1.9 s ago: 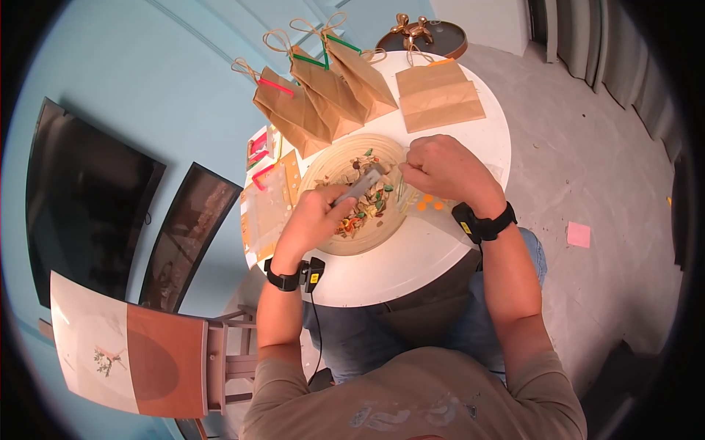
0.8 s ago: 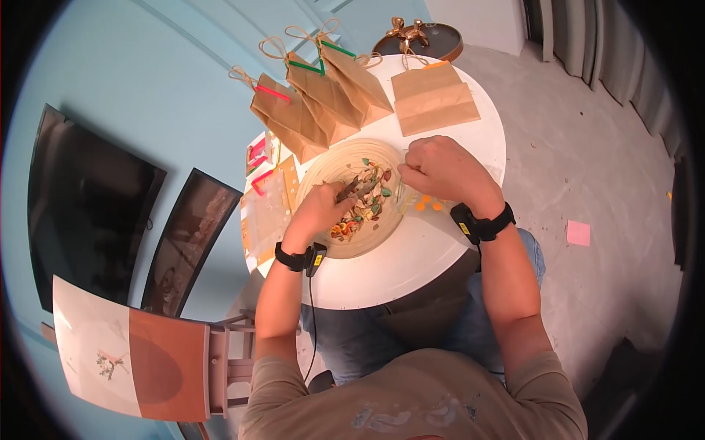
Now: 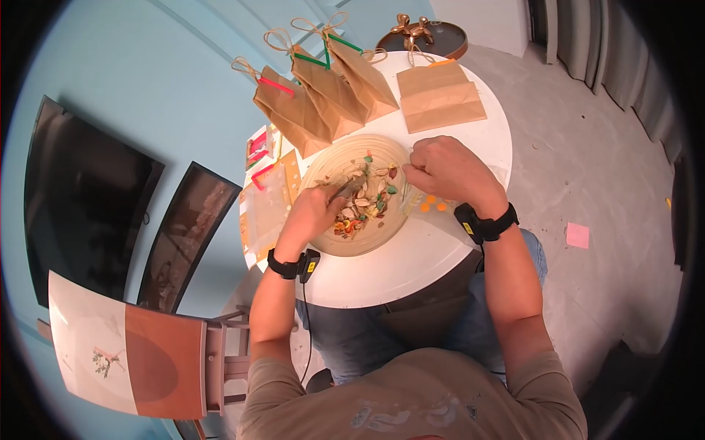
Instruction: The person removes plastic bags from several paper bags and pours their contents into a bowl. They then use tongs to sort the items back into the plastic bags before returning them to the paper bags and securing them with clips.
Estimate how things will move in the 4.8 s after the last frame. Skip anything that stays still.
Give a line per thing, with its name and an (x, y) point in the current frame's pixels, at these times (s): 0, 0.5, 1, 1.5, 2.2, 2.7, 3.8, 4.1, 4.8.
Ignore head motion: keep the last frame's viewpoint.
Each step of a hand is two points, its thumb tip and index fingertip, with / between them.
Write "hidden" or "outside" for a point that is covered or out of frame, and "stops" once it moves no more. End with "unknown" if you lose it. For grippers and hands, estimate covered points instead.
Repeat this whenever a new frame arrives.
metal tongs: (348, 189) (348, 187) (380, 170) (354, 183) (328, 190) (330, 213) (327, 217) (329, 217) (331, 211)
left hand: (342, 200)/(336, 199) (337, 204)/(330, 201) (381, 188)/(372, 180) (354, 198)/(338, 198) (321, 204)/(315, 200) (325, 226)/(319, 215) (328, 229)/(321, 219) (328, 230)/(324, 218) (323, 225)/(322, 216)
right hand: (410, 169)/(427, 175) (410, 168)/(427, 175) (412, 161)/(427, 166) (419, 155)/(435, 161) (415, 159)/(431, 164) stops

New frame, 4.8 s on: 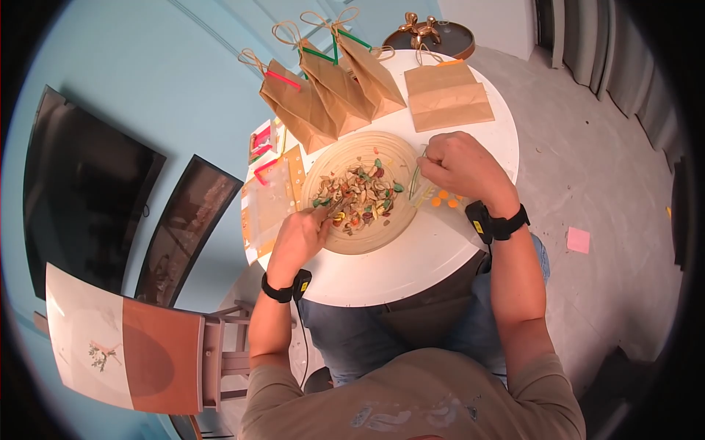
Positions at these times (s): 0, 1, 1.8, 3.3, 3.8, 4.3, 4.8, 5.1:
metal tongs: (336, 208) (318, 178) (339, 217) (357, 171) (351, 188) (365, 186) (354, 188) (345, 186)
left hand: (328, 222)/(327, 212) (314, 193)/(305, 193) (337, 228)/(326, 225) (351, 188)/(340, 188) (343, 200)/(336, 207) (360, 201)/(352, 199) (346, 202)/(340, 202) (337, 202)/(331, 202)

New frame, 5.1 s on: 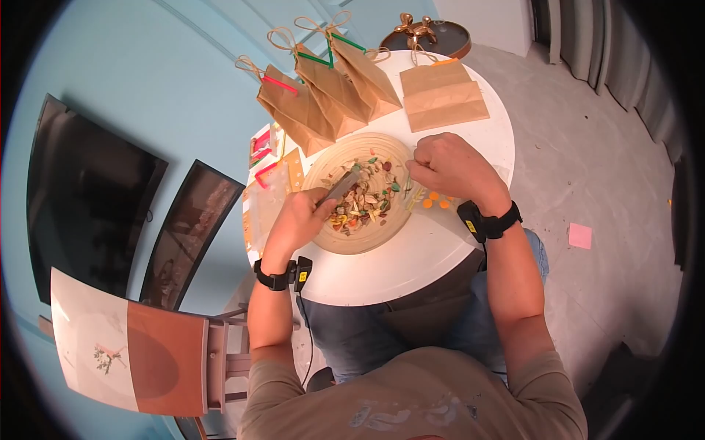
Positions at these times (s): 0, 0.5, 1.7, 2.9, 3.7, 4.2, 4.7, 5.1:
metal tongs: (340, 187) (337, 185) (345, 203) (353, 208) (347, 203) (367, 175) (355, 189) (369, 178)
left hand: (333, 203)/(327, 203) (336, 201)/(326, 198) (339, 216)/(333, 216) (352, 225)/(341, 221) (342, 218)/(334, 217) (361, 195)/(352, 190) (343, 197)/(340, 193) (361, 192)/(356, 185)

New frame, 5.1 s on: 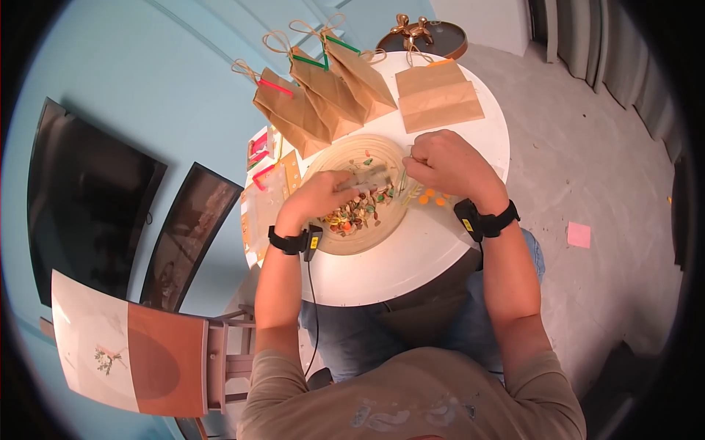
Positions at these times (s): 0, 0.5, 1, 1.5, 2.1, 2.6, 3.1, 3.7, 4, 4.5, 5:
metal tongs: (363, 179) (353, 158) (328, 184) (328, 194) (357, 182) (362, 194) (354, 187) (337, 175) (335, 183) (336, 176) (337, 187)
left hand: (356, 193)/(351, 186) (345, 170)/(336, 166) (320, 198)/(314, 195) (325, 202)/(319, 203) (351, 200)/(343, 196) (352, 208)/(345, 204) (345, 202)/(340, 200) (335, 190)/(323, 193) (333, 196)/(324, 197) (333, 193)/(322, 196) (332, 202)/(321, 205)

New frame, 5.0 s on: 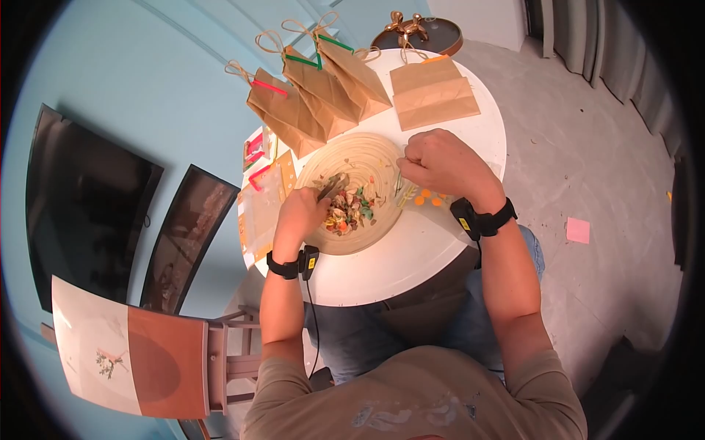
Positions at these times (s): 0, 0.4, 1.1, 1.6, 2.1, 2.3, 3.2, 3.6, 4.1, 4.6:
metal tongs: (333, 187) (371, 189) (316, 226) (326, 218) (320, 214) (334, 204) (324, 200) (331, 211) (333, 207) (359, 196)
left hand: (328, 201)/(317, 205) (365, 207)/(358, 205) (310, 237)/(304, 225) (313, 231)/(308, 227) (306, 229)/(304, 221) (320, 218)/(316, 211) (320, 214)/(312, 212) (328, 220)/(319, 225) (325, 220)/(322, 220) (352, 210)/(349, 210)

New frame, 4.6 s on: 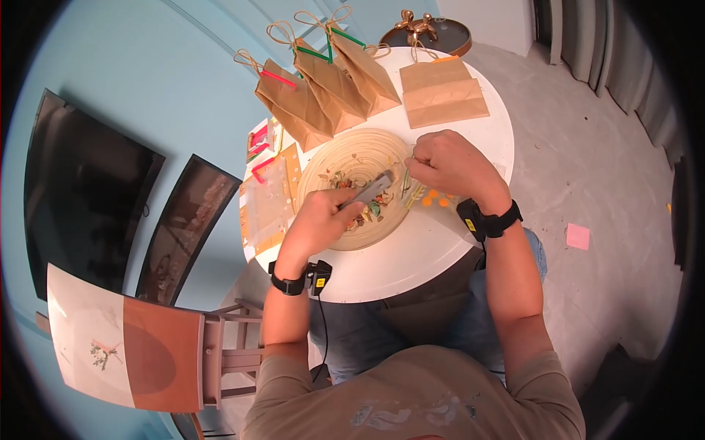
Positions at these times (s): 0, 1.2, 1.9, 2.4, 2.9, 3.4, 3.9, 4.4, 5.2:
metal tongs: (369, 191) (337, 202) (380, 190) (347, 202) (345, 203) (352, 165) (393, 131) (401, 134) (391, 114)
clear zip bag with orange print: (435, 199) (437, 198) (439, 197) (439, 198) (438, 197) (440, 196) (450, 185) stops
dark red dried date: hidden hidden hidden hidden (399, 133) (399, 133) (399, 133) (409, 131) (403, 110)
left hand: (361, 205)/(358, 205) (327, 216)/(322, 218) (371, 210)/(366, 198) (345, 223)/(335, 218) (340, 218)/(334, 218) (346, 184)/(334, 184) (379, 135)/(371, 132) (388, 131)/(384, 126) (373, 114)/(370, 113)
right hand: (415, 161)/(431, 166) (417, 160)/(434, 165) (420, 159)/(436, 165) (421, 160)/(437, 165) (420, 160)/(436, 166) (422, 158)/(438, 163) (435, 148)/(451, 155) stops

